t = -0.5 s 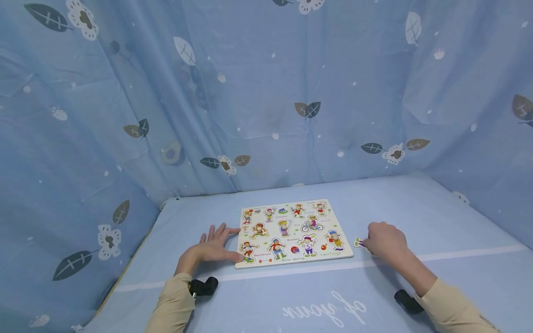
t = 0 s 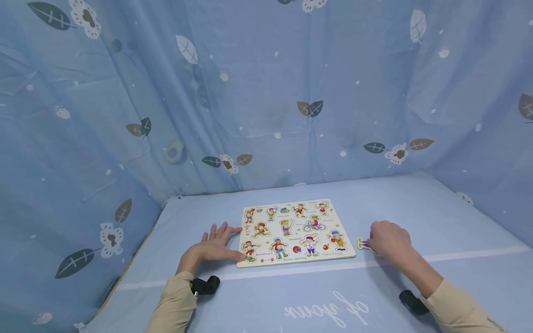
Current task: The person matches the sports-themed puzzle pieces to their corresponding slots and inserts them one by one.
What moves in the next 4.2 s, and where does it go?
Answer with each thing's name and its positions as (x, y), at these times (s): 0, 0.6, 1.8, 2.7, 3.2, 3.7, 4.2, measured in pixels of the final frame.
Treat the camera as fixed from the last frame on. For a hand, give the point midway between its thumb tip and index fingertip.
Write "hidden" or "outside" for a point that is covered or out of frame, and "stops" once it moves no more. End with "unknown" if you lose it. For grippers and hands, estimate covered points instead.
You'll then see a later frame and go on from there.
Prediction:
cartoon athlete puzzle piece with purple outfit: (366, 244) (346, 235) (311, 244) stops
right hand: (370, 244) (346, 233) (313, 250) (308, 244) (309, 245) (311, 245) (308, 250)

